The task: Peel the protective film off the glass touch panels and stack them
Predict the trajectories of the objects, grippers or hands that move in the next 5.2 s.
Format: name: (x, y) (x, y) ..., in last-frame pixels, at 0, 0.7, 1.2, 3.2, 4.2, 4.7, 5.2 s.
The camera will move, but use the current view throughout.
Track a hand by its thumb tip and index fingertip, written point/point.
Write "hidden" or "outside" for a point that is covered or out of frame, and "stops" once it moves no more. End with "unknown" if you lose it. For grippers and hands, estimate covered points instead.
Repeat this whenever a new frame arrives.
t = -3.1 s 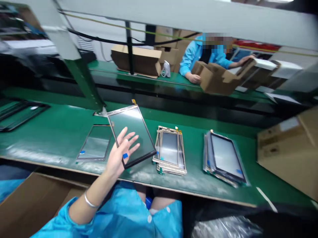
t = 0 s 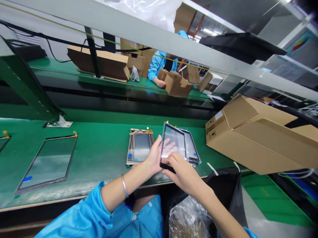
glass touch panel: (173, 147) (164, 142) (157, 178) (138, 176) (132, 197) (129, 207) (122, 199)
clear protective film: (173, 147) (163, 142) (197, 146) (198, 205) hidden hidden hidden
left hand: (160, 135)/(171, 139) (162, 146)/(160, 136) (142, 178)/(144, 169) (138, 173)/(138, 163) (134, 194)/(138, 193) (132, 198)/(135, 200) (127, 192)/(130, 193)
right hand: (165, 169)/(164, 164) (166, 153)/(164, 157) (219, 129)/(219, 137) (196, 188)/(196, 190) (159, 168)/(155, 167) (160, 173)/(155, 176) (179, 177)/(178, 171)

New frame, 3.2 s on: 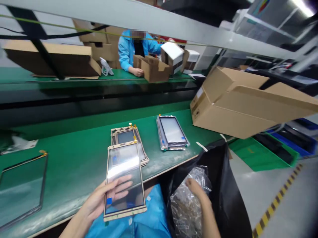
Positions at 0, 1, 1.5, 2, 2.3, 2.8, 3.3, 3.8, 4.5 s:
glass touch panel: (124, 180) (112, 211) (107, 224) (101, 216) (100, 221) (110, 209) (107, 157) (109, 163) (107, 166)
left hand: (120, 178)/(123, 166) (113, 206)/(122, 201) (112, 212)/(119, 210) (105, 207)/(112, 205) (105, 215)/(114, 216) (112, 188)/(119, 186) (100, 164)/(105, 150) (99, 173)/(107, 157) (100, 172)/(105, 159)
right hand: (187, 171)/(188, 172) (138, 168)/(135, 168) (137, 176)/(134, 180) (159, 173)/(157, 167) (132, 178)/(132, 183) (148, 202)/(148, 206) (181, 189)/(178, 191) (142, 180)/(140, 185) (153, 165)/(153, 163)

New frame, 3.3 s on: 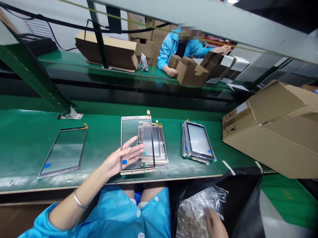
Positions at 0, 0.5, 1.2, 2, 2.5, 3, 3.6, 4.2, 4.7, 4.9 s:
glass touch panel: (137, 144) (141, 150) (139, 153) (121, 138) outside hidden hidden hidden hidden hidden
stack of film-wrapped touch panels: (198, 141) (198, 141) (198, 141) (198, 141) (198, 141) (198, 141) (198, 141) (196, 138) (197, 136) (196, 132)
left hand: (132, 148)/(135, 138) (134, 156)/(140, 144) (133, 155)/(137, 146) (119, 143)/(119, 133) outside (148, 130)/(148, 130) (191, 141)/(188, 140) (191, 138)/(187, 137) (192, 140)/(189, 139) (196, 136)/(193, 134)
right hand: (201, 201)/(196, 201) (167, 176)/(165, 180) (181, 166)/(182, 164) unknown

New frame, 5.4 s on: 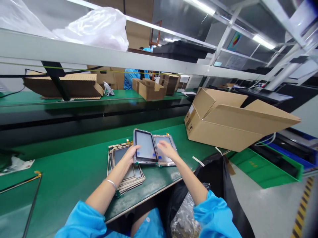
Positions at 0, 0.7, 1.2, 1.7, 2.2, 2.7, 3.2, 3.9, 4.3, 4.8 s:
stack of film-wrapped touch panels: (146, 146) (166, 149) (165, 150) (162, 150) (166, 144) (178, 142) (159, 153) (159, 149) stops
left hand: (143, 143)/(144, 144) (158, 146)/(157, 145) (161, 146)/(159, 144) (162, 144)/(159, 142) (173, 142)/(169, 135) (183, 147)/(180, 141) (158, 144)/(160, 144) (162, 142)/(163, 142) (159, 143)/(160, 144) (161, 147)/(162, 146)
right hand: (154, 144)/(155, 143) (171, 148)/(171, 150) (170, 148)/(171, 144) (169, 150)/(170, 146) (173, 145)/(172, 142) (184, 138)/(186, 139) (168, 143)/(170, 148) (171, 143)/(171, 147) (172, 142)/(174, 151) (171, 144)/(171, 143)

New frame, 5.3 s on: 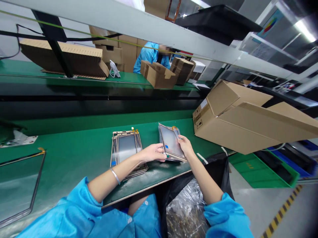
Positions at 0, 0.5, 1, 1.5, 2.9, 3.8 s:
glass touch panel: (171, 142) (170, 140) (172, 139) (172, 140) (175, 137) (159, 148)
clear protective film: (171, 142) (170, 140) (172, 139) (172, 140) (175, 137) (159, 148)
left hand: (170, 159)/(171, 149) (170, 159)/(167, 163) (177, 158)/(172, 163) (174, 152)/(173, 154) (171, 136)/(171, 136) (158, 147)/(156, 145)
right hand: (176, 135)/(176, 137) (169, 149)/(170, 146) (173, 152)/(177, 159) (178, 148)/(180, 153) (175, 150)/(173, 144) (164, 150)/(161, 152)

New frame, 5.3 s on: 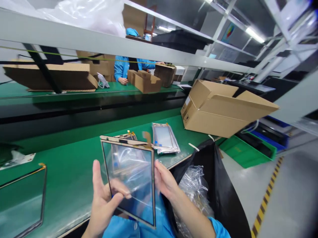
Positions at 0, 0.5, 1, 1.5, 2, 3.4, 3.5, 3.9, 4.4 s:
glass touch panel: (129, 178) (132, 183) (134, 187) (133, 197) (126, 203) (122, 223) (122, 221) (124, 210) (114, 168)
clear protective film: (135, 172) (223, 167) (194, 184) hidden hidden hidden hidden hidden hidden
right hand: (153, 161)/(150, 168) (248, 177)/(236, 176) (181, 176)/(183, 183) (150, 159)/(149, 172) (141, 166)/(137, 166) (143, 179)/(141, 180) (143, 180)/(142, 184) (158, 189)/(155, 194) (179, 182)/(179, 184)

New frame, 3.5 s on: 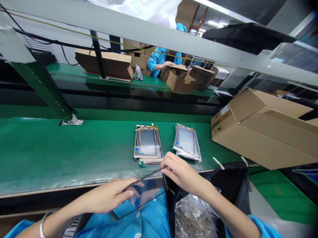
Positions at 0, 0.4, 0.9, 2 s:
glass touch panel: (139, 194) (141, 186) (137, 150) (146, 154)
left hand: (135, 191)/(146, 184) (139, 176)/(146, 172) (131, 151)/(135, 142) (139, 156)/(144, 147)
right hand: (163, 169)/(162, 172) (176, 183)/(173, 186) (194, 188)/(193, 190) (214, 138)/(204, 133)

